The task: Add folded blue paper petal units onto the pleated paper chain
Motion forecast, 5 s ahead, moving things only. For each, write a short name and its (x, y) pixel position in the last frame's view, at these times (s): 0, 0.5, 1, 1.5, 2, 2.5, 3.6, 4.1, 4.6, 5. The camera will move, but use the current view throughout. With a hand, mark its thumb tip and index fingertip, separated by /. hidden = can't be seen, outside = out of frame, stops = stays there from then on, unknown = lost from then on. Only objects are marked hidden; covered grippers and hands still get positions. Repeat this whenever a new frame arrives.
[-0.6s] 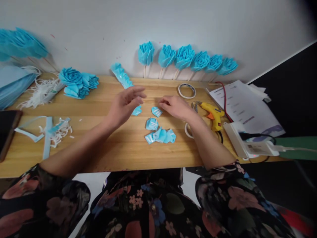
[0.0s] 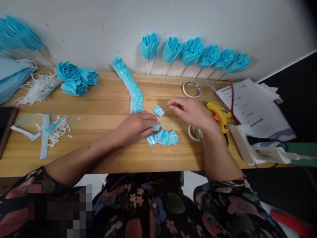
folded blue paper petal: (156, 128) (145, 136) (144, 136) (145, 136) (142, 134) (141, 136) hidden (141, 123) (126, 130) (126, 130)
folded blue paper petal: (158, 138) (152, 140) (151, 143) (151, 143) (151, 143) (151, 143) (153, 120) (153, 131) stops
left hand: (157, 130)/(161, 129) (147, 128)/(150, 136) (146, 127)/(148, 135) (147, 127)/(150, 135) (137, 115)/(144, 121) (135, 130)/(130, 134) (147, 126)/(146, 123) (142, 119)/(139, 122) (129, 116)/(118, 122) (152, 125)/(147, 127)
right hand: (169, 108)/(165, 109) (167, 115)/(166, 116) (166, 125)/(161, 126) (163, 133)/(168, 137) (159, 116)/(155, 116) (148, 130)/(146, 131) (158, 118)/(155, 114) (161, 121)/(157, 121) (158, 111)/(156, 104) (160, 111)/(162, 110)

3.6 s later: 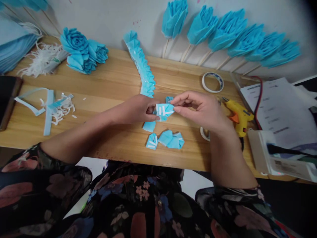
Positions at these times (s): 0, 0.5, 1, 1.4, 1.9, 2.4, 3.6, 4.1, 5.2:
folded blue paper petal: hidden (153, 113) (134, 119) stops
folded blue paper petal: (152, 141) (152, 141) (152, 141) (152, 141) (152, 141) (152, 141) (149, 122) stops
folded blue paper petal: (164, 111) (163, 124) (163, 124) (162, 124) (161, 117) (162, 119) stops
folded blue paper petal: (169, 100) (169, 100) (170, 102) (176, 101) (177, 123) stops
folded blue paper petal: (149, 126) (149, 126) (149, 126) (149, 126) (149, 126) (150, 129) (159, 112) (164, 106) hidden
left hand: (157, 117)/(156, 114) (153, 108)/(149, 112) (139, 103)/(125, 108) (162, 117)/(156, 118) (157, 106)/(150, 113) (151, 129)/(146, 128) (156, 105)/(156, 106) (164, 97)/(163, 100) (145, 114)/(140, 118)
right hand: (172, 109)/(169, 105) (175, 113)/(169, 114) (171, 102)/(169, 94) (174, 102)/(176, 102) (175, 109)/(172, 109) (163, 121)/(157, 119) (168, 108)/(158, 100) (168, 107)/(163, 91) (155, 131)/(153, 134)

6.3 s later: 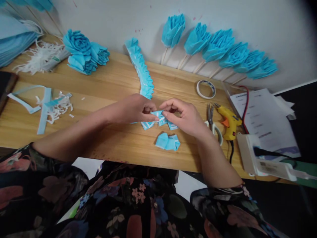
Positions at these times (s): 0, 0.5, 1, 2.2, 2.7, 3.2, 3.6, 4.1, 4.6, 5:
folded blue paper petal: (158, 116) (161, 108) stops
folded blue paper petal: (161, 141) (161, 141) (161, 141) (160, 128) (163, 104) (164, 106) (164, 106) (169, 99) (175, 105) (175, 105)
left hand: (157, 118)/(149, 119) (158, 113)/(150, 116) (158, 110)/(153, 114) (160, 108)/(158, 111) (162, 105)/(160, 107) (164, 104)/(159, 108) (162, 108)/(153, 111) (161, 101)/(156, 107) (159, 97)/(158, 105) (160, 101)/(155, 110)
right hand: (163, 113)/(159, 109) (161, 112)/(157, 99) (169, 102)/(167, 95) (163, 124)/(168, 126) (173, 98)/(171, 111) (164, 107)/(169, 112) (163, 108)/(167, 113) (176, 97)/(172, 99) (168, 126)/(166, 128) (165, 142)/(167, 143)

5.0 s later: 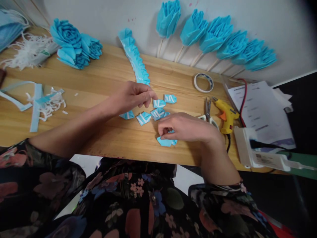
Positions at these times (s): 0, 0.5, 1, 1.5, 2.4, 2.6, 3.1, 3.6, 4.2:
folded blue paper petal: (164, 141) (160, 126) (147, 133) stops
folded blue paper petal: (174, 141) (174, 141) (174, 141) (170, 135) (155, 89) (156, 90) (158, 85) (159, 84) (158, 89)
left hand: (156, 95)/(151, 104) (155, 95)/(153, 104) (155, 97)/(155, 104) (156, 94)/(153, 102) (152, 93)/(145, 95) (152, 94)/(146, 96) (152, 80)/(143, 90) (153, 92)/(154, 92) (150, 93)/(152, 97)
right hand: (162, 136)/(164, 138) (158, 124)/(155, 118) (172, 122)/(172, 127) (176, 133)/(174, 134) (163, 94)/(160, 99) (161, 97)/(163, 103) (164, 93)/(165, 98) (159, 92)/(158, 97) (157, 97)/(155, 100)

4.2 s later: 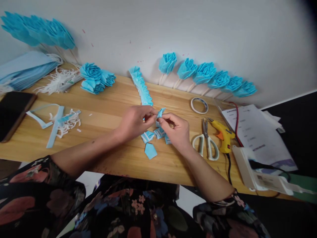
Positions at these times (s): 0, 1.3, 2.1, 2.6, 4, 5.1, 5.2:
folded blue paper petal: (160, 114) (160, 107) (156, 108) (158, 112) (164, 111) stops
left hand: (154, 116)/(155, 119) (146, 102)/(147, 107) (115, 114)/(116, 103) (155, 110)/(153, 115) (162, 114)/(160, 115) (124, 108)/(121, 112) (93, 112)/(91, 115)
right hand: (160, 119)/(158, 122) (164, 114)/(163, 117) (159, 116)/(159, 118) (161, 116)/(159, 113) (167, 115)/(164, 117) (169, 111)/(168, 113) (168, 111)/(167, 113)

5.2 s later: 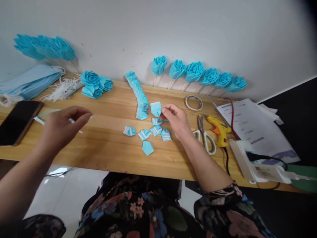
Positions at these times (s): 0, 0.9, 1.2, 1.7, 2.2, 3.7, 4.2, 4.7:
folded blue paper petal: (156, 109) (151, 127) (148, 126) (152, 125) (149, 119) stops
left hand: (92, 114)/(91, 116) (135, 113)/(137, 114) (141, 113)/(140, 116) (138, 113)/(145, 113) (138, 114)/(143, 116) stops
right hand: (161, 108)/(160, 111) (152, 122)/(151, 125) (151, 120)/(148, 121) (156, 120)/(151, 118) (152, 117)/(150, 115) (151, 114)/(150, 116) (151, 114)/(149, 117) (159, 113)/(150, 114)

